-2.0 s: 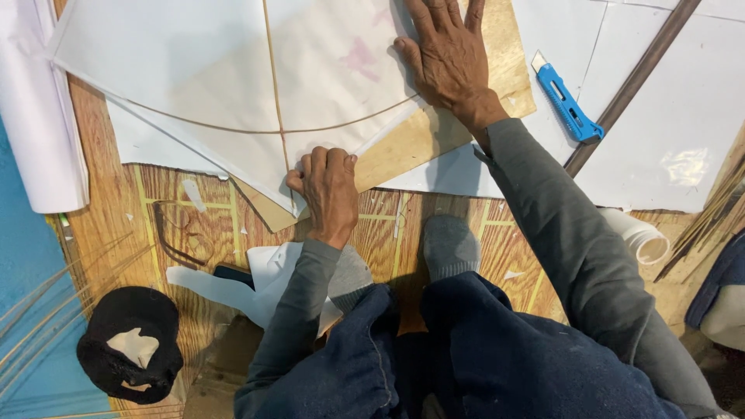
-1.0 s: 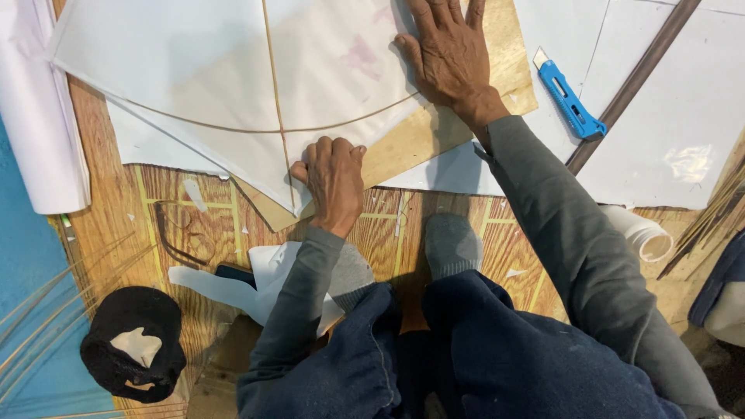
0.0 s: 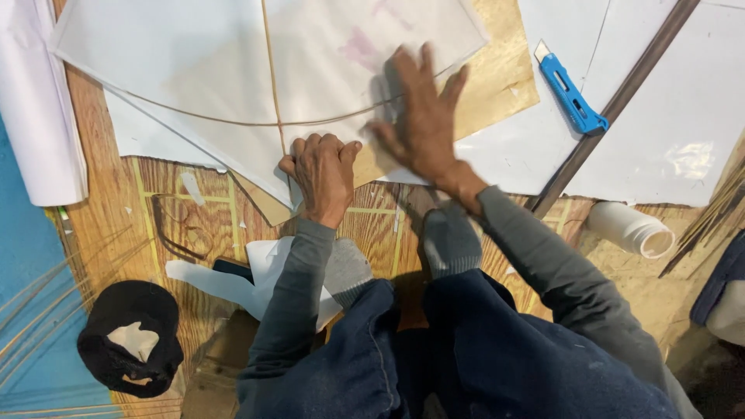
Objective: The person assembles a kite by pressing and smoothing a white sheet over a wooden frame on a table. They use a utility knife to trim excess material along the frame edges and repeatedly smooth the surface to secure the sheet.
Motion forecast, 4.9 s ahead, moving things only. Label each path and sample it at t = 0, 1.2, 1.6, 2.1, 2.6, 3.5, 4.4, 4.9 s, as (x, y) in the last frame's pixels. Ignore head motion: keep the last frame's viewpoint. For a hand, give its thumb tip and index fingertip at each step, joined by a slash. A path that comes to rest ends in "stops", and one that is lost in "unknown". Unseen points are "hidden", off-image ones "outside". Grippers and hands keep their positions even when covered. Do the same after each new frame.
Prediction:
white kite with wooden frame: (271, 64) (281, 57) (278, 57) (280, 58) (275, 62) (275, 75) (293, 71) (296, 69)
left hand: (355, 146)/(343, 163) (386, 124)/(376, 133) (368, 146)/(363, 161) (368, 144)/(360, 156) (376, 155)/(360, 145) (357, 180)/(349, 168) (350, 185)/(346, 177) (357, 182)/(350, 181)
right hand: (372, 115)/(399, 55) (405, 115)/(400, 82) (402, 116)/(397, 83) (405, 118)/(402, 60) (394, 149)/(383, 111) (375, 155)/(345, 143) (367, 164)/(342, 150) (376, 145)/(347, 128)

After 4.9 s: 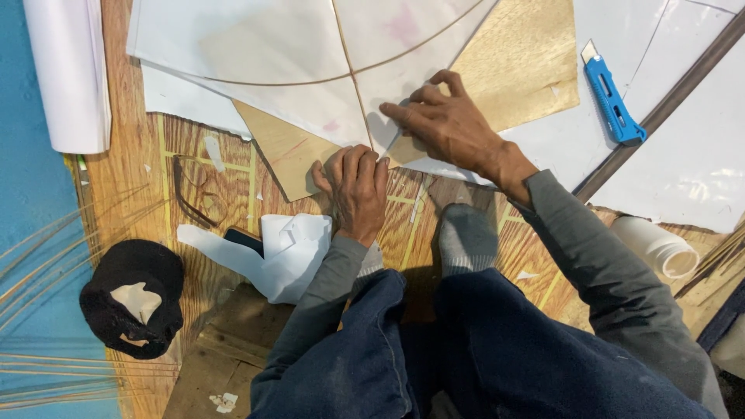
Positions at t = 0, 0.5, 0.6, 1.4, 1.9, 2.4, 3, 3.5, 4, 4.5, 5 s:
white kite with wooden frame: (340, 35) (340, 36) (340, 37) (340, 36) (341, 35) (342, 37) (342, 35) (341, 32) (347, 26) (350, 27) (349, 21)
left hand: (385, 161)/(378, 160) (380, 160)/(375, 156) (378, 160)/(375, 155) (379, 160)/(373, 155) (382, 157)/(375, 155) (383, 147)/(376, 150) (375, 153)/(380, 152) (375, 153)/(378, 152) (349, 158)/(352, 152) (441, 158)/(426, 108) (385, 188)/(359, 140)
right hand: (409, 126)/(384, 103) (421, 94)/(406, 71) (421, 91)/(406, 68) (414, 172)/(398, 140) (402, 178)/(387, 141) (403, 175)/(388, 136) (444, 113)/(444, 53) (413, 159)/(405, 101) (442, 149)/(440, 101) (443, 146)/(442, 98) (448, 150)/(446, 102)

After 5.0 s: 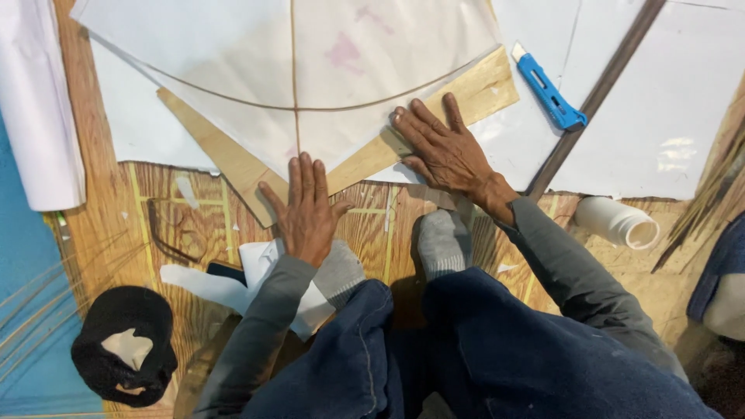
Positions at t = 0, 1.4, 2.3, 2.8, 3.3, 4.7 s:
white kite with wooden frame: (293, 54) (299, 40) (296, 41) (294, 46) (293, 51) (333, 68)
left hand: (352, 201)/(321, 160) (434, 130)/(443, 81) (436, 132)/(438, 79) (394, 168)/(380, 117) (341, 208)/(312, 154) (346, 143)/(345, 116)
right hand: (403, 158)/(393, 114) (451, 111)/(465, 55) (440, 70)/(496, 24) (438, 73)/(491, 23) (440, 74)/(489, 26) (684, 186)/(706, 180)

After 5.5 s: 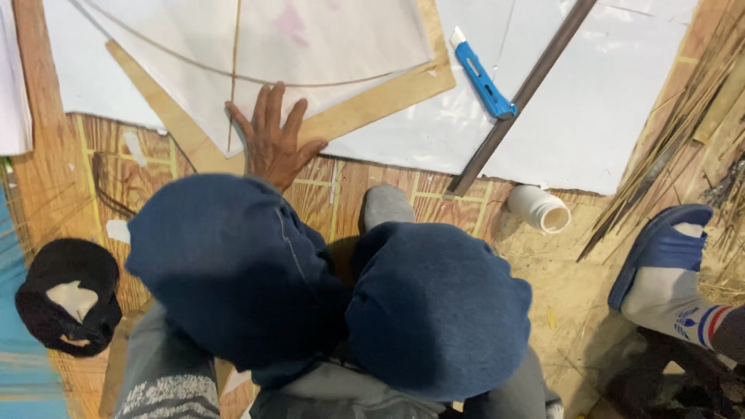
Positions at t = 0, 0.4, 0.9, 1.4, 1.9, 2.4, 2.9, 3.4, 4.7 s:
white kite with wooden frame: (250, 37) (240, 19) (230, 14) (232, 16) (237, 20) (238, 25) (242, 27) (244, 32) (246, 36)
left hand: (327, 140)/(304, 102) (326, 129)/(314, 106) (309, 114)/(306, 123) (325, 114)/(324, 115) (328, 117)/(327, 126) (334, 122)/(331, 130) (334, 124)/(329, 125) (341, 131)/(341, 126) (350, 131)/(348, 124)

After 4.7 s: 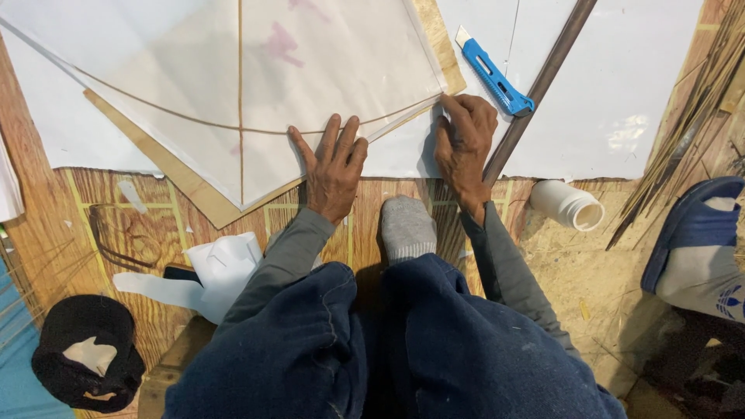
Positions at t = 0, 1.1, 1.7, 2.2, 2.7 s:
right hand: (444, 119)/(441, 98) (397, 147)/(396, 121) (440, 123)/(445, 99) (375, 167)/(371, 141) (437, 126)/(439, 99)

